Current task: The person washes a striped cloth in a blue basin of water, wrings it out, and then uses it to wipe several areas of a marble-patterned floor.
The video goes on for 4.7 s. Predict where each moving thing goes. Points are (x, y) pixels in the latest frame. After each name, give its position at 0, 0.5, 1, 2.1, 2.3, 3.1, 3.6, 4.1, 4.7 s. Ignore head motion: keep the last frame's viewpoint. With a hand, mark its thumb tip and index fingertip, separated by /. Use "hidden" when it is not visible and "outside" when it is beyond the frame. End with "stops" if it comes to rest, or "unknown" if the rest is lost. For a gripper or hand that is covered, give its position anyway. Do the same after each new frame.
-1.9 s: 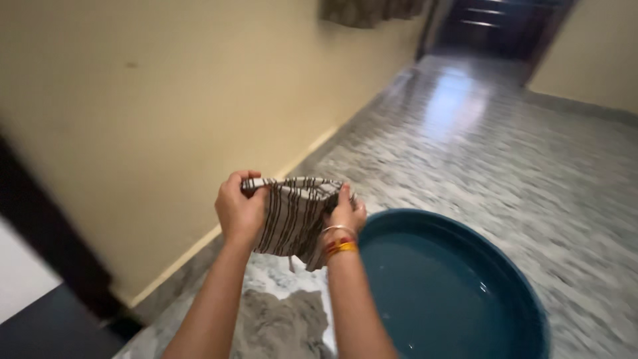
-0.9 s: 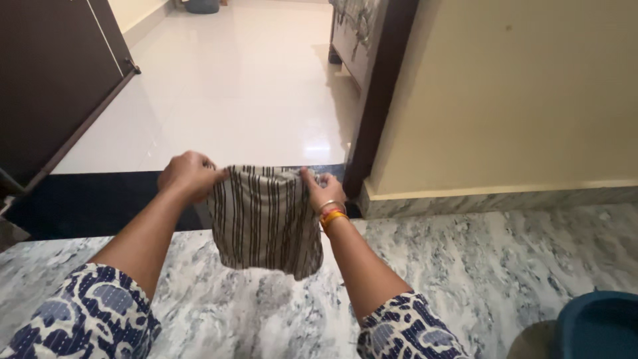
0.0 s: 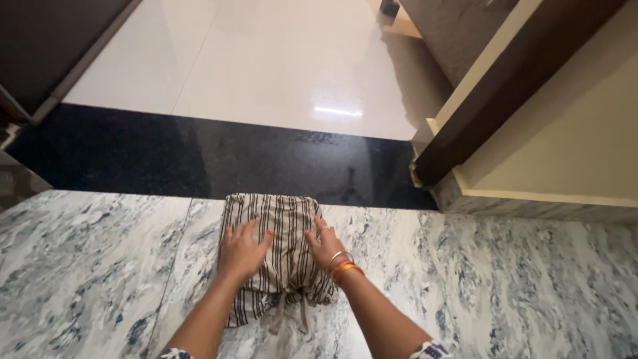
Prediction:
striped cloth: (277, 254) (280, 241) (329, 224) (399, 251) (398, 255) (399, 254) (405, 248) (404, 249) (391, 256)
left hand: (272, 231)/(252, 216) (312, 256)/(269, 221) (341, 226)/(329, 211) (372, 240)/(385, 244) (371, 239)/(386, 244) (354, 233)/(377, 245) (351, 239)/(377, 250) (348, 238)/(373, 245) (353, 235)/(377, 237)
right hand: (307, 232)/(317, 217) (340, 245)/(351, 222) (438, 251)/(446, 243) (460, 270)/(455, 263) (453, 265)/(446, 257) (396, 261)/(399, 261) (391, 282)/(386, 259) (399, 290)/(386, 259) (440, 270)/(445, 264)

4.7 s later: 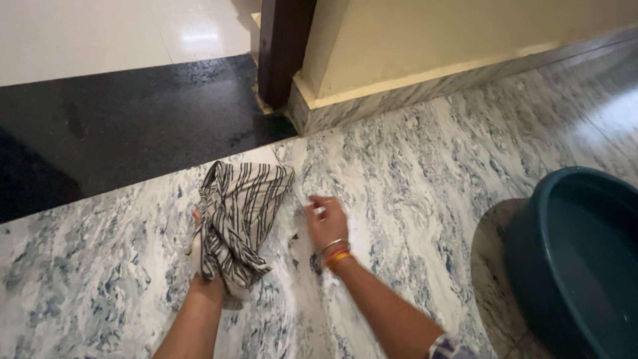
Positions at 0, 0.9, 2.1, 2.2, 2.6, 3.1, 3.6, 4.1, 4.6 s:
striped cloth: (237, 219) (249, 210) (587, 321) (587, 321) (587, 321) (313, 224) (284, 205) (282, 188) (308, 181)
left hand: (191, 209)/(229, 196) (211, 194)/(246, 185) (521, 271)/(524, 259) (521, 274)/(529, 260) (424, 242)/(427, 227) (263, 189)/(265, 173) (243, 195)/(250, 180) (264, 173)/(235, 149) (332, 219)/(322, 186)
right hand: (307, 207)/(311, 198) (339, 187)/(340, 189) (591, 276)/(593, 277) (596, 291)/(617, 285) (518, 217)/(520, 219) (315, 176)/(340, 180) (302, 187)/(297, 189) (336, 179)/(334, 177) (376, 199)/(364, 204)

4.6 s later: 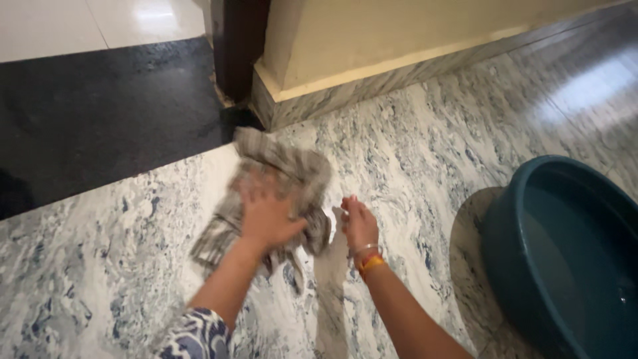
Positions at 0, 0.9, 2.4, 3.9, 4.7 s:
striped cloth: (271, 199) outside outside outside outside
left hand: (307, 221)/(296, 185) (77, 227)/(39, 213) (250, 355)/(232, 315) outside/(161, 352) outside
right hand: (354, 197)/(341, 202) (312, 253)/(306, 249) (228, 313)/(250, 276) (197, 305)/(189, 280) outside

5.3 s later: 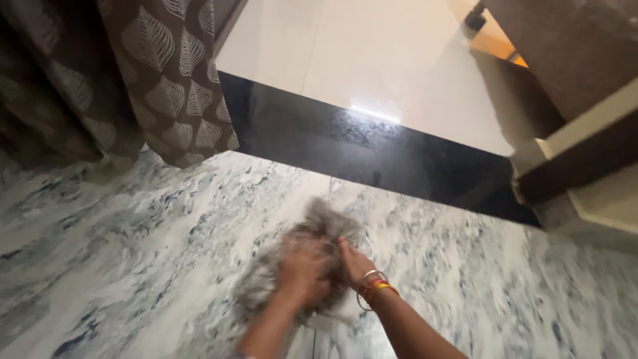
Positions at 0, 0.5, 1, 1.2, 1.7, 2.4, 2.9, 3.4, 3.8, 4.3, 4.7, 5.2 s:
striped cloth: (297, 261) (234, 197) (132, 236) (136, 237) (136, 237) (136, 237) (129, 223) (111, 182) (115, 186) (89, 175) (44, 257) (51, 249)
long brown leaf-patterned curtain: (120, 80) (120, 80) (120, 80) (120, 80) (68, 45) (164, 30) (187, 24) (163, 1) outside (139, 1) outside (104, 111)
left hand: (325, 287)/(330, 255) (246, 199)/(231, 181) (164, 235)/(139, 221) (143, 206)/(96, 188) (61, 125)/outside (125, 117)/(129, 96) (167, 198)/(151, 170) (157, 160)/(130, 138) (125, 175)/(131, 160) (102, 160)/(95, 138) (55, 231)/(34, 215) (70, 230)/(37, 213)
right hand: (344, 243)/(347, 244) (303, 200)/(308, 188) (259, 216)/(265, 199) (240, 197)/(253, 174) (104, 141)/(120, 118) (172, 93)/(175, 88) (192, 71)/(197, 65) (172, 75)/(176, 67) (165, 72)/(168, 64) (164, 87)/(166, 77) (131, 106)/(168, 81) (149, 207)/(208, 161)

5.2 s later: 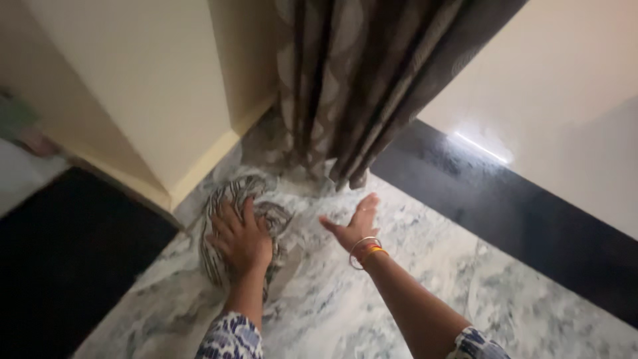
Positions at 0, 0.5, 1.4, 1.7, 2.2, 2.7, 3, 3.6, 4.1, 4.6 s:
striped cloth: (242, 227) (240, 256) (229, 256) (325, 261) outside (255, 305) (321, 317) (336, 318) (195, 346) (237, 326)
left hand: (261, 219)/(244, 198) (255, 252)/(247, 226) (252, 255)/(229, 226) (349, 268)/(339, 239) outside (279, 308)/(258, 278) (352, 334)/(341, 300) (352, 338)/(342, 303) (231, 345)/(214, 345) (262, 347)/(254, 311)
right hand: (320, 220)/(373, 193) (332, 291)/(345, 258) (389, 323)/(403, 292) (447, 337)/(456, 316) outside/(489, 342) (400, 348)/(405, 318) outside/(459, 342) (370, 339)/(371, 307) (321, 327)/(326, 297) (278, 314)/(274, 288)

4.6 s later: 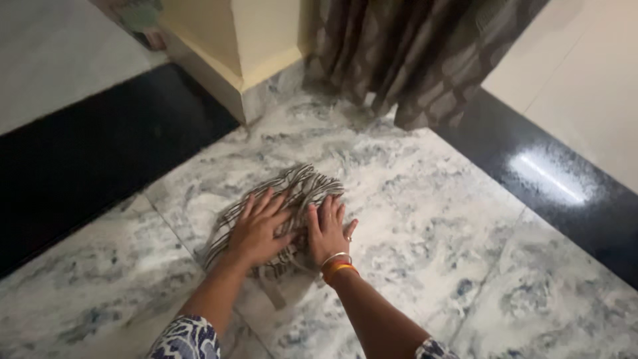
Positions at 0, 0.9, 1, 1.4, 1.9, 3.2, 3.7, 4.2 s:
striped cloth: (277, 217) (182, 133) (175, 129) (158, 115) (67, 151) (247, 228) outside (106, 219)
left hand: (295, 235)/(294, 206) (197, 130)/(187, 114) (192, 125)/(182, 110) (174, 105)/(161, 96) (84, 139)/(58, 130) (257, 247)/(263, 221) (1, 269)/outside (138, 228)/(125, 201)
right hand: (313, 221)/(314, 201) (197, 176)/(225, 121) (192, 175)/(231, 117) (198, 184)/(227, 125) (206, 184)/(232, 126) (272, 219)/(293, 192) (145, 232)/(150, 205) (142, 196)/(149, 174)

